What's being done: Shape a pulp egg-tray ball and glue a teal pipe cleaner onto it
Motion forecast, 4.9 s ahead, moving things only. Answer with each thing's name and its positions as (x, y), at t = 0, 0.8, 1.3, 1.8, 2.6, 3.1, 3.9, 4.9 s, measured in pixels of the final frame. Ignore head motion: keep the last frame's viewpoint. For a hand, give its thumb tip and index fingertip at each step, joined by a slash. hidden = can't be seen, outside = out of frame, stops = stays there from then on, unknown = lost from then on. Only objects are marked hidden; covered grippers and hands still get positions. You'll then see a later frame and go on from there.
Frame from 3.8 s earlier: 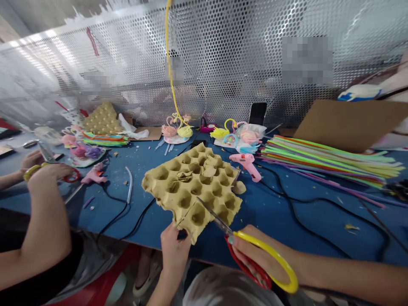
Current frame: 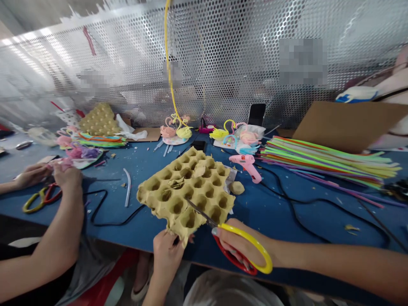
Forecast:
yellow pulp egg tray: (187, 189) (192, 189) (190, 183) (191, 184) (190, 179) (189, 179) (188, 182) (146, 184)
red and yellow scissors: (228, 235) (234, 234) (248, 243) (288, 232) (293, 228) stops
pulp egg-tray cup: hidden hidden (178, 211) (178, 211) (174, 197) (179, 199) (192, 184) (266, 204)
left hand: (185, 229)/(189, 239) (182, 227)/(183, 242) (180, 218)/(182, 229) (182, 227)/(180, 223) (173, 216)/(178, 212) (161, 217)/(162, 200) (162, 213)/(173, 208) (135, 223)/(138, 214)
right hand: (212, 226)/(232, 253) (232, 222)/(234, 255) (249, 240)/(257, 267) (290, 241)/(284, 219) (178, 213)/(176, 186) (187, 205)/(192, 199) (194, 196)/(209, 188) (273, 215)/(279, 214)

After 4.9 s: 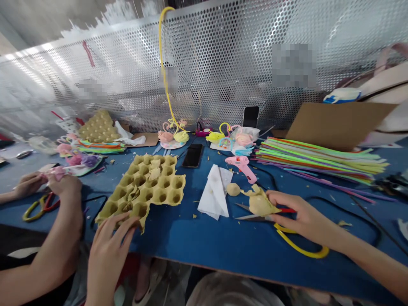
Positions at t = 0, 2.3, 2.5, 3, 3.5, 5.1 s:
red and yellow scissors: (284, 225) (301, 248) (289, 236) (269, 231) (266, 230) hidden
pulp egg-tray cup: (260, 203) (211, 210) (214, 210) (221, 215) (222, 215) (215, 209)
left hand: (134, 226)/(137, 218) (212, 218)/(209, 204) (214, 218)/(209, 202) (222, 224)/(212, 211) (222, 224)/(215, 213) (210, 216)/(210, 212)
right hand: (266, 213)/(273, 213) (285, 249)/(292, 228) (275, 243)/(286, 227) (254, 236)/(266, 225) (252, 237)/(264, 227) unknown

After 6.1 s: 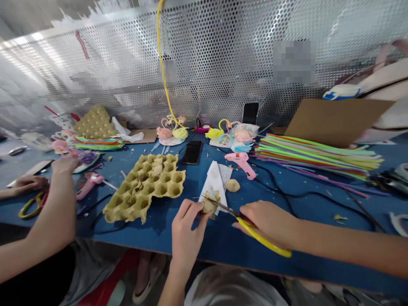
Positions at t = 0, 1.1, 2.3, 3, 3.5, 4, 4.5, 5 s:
red and yellow scissors: (245, 223) (207, 206) (222, 214) (225, 215) (218, 213) (217, 218) (219, 219) (222, 223)
pulp egg-tray cup: (209, 205) (176, 197) (196, 201) (191, 204) (188, 204) (183, 207) (181, 210) (153, 204)
left hand: (206, 210)/(206, 211) (175, 206)/(177, 203) (195, 210)/(199, 205) (187, 212)/(194, 206) (183, 212)/(190, 206) (179, 216)/(186, 208) (175, 215)/(178, 207) (144, 206)/(145, 199)
right hand: (235, 224)/(251, 227) (194, 211)/(212, 204) (211, 217)/(227, 219) (214, 220)/(231, 225) (204, 218)/(222, 226) (206, 224)/(224, 228) (206, 226)/(225, 227) (213, 221)/(222, 238)

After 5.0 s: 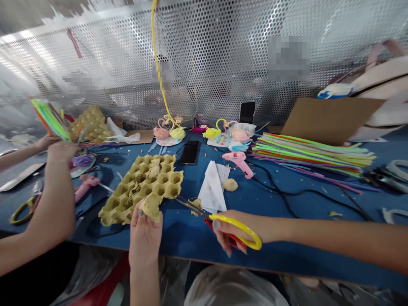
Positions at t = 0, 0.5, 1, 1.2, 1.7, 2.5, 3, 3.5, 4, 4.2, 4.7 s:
red and yellow scissors: (221, 224) (220, 211) (220, 209) (216, 209) (230, 222) (302, 238) (262, 241) (267, 247) (259, 247) (255, 245) (250, 245)
pulp egg-tray cup: (151, 207) (153, 210) (163, 211) (172, 211) (177, 204) (205, 202) (224, 201) (224, 206) (232, 215) (231, 216) (219, 209)
left hand: (142, 209)/(143, 202) (143, 212)/(144, 205) (154, 212)/(162, 199) (166, 208)/(178, 200) (168, 202)/(178, 191) (202, 206)/(198, 197) (219, 211)/(212, 213) (217, 215)/(212, 205) (218, 223)/(223, 220) (217, 223)/(223, 221) (210, 218)/(207, 208)
right hand: (212, 221)/(221, 239) (218, 190)/(219, 231) (223, 188)/(212, 226) (219, 182)/(209, 227) (232, 194)/(223, 242) (285, 237)/(274, 237) (262, 252)/(251, 226) (263, 256)/(254, 257) (258, 260)/(243, 234) (254, 255)/(240, 229) (247, 253)/(239, 242)

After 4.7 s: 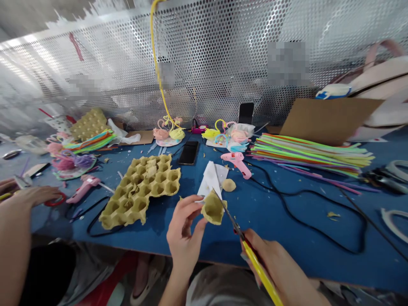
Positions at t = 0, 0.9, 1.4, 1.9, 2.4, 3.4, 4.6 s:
red and yellow scissors: (245, 244) (242, 244) (242, 245) (242, 239) (243, 242) (244, 239) (238, 229)
pulp egg-tray cup: (214, 208) (214, 218) (208, 211) (211, 213) (207, 207) (208, 209) (211, 212)
left hand: (205, 217)/(202, 207) (214, 224)/(205, 209) (207, 220)/(194, 201) (209, 223)/(203, 207) (203, 216)/(199, 200) (198, 214)/(199, 204) (214, 220)/(200, 209)
right hand: (242, 252)/(234, 241) (233, 254)/(240, 244) (233, 251)/(237, 244) (239, 242)/(238, 227) (232, 242)/(238, 233) (234, 243)/(241, 232) (231, 243)/(236, 216)

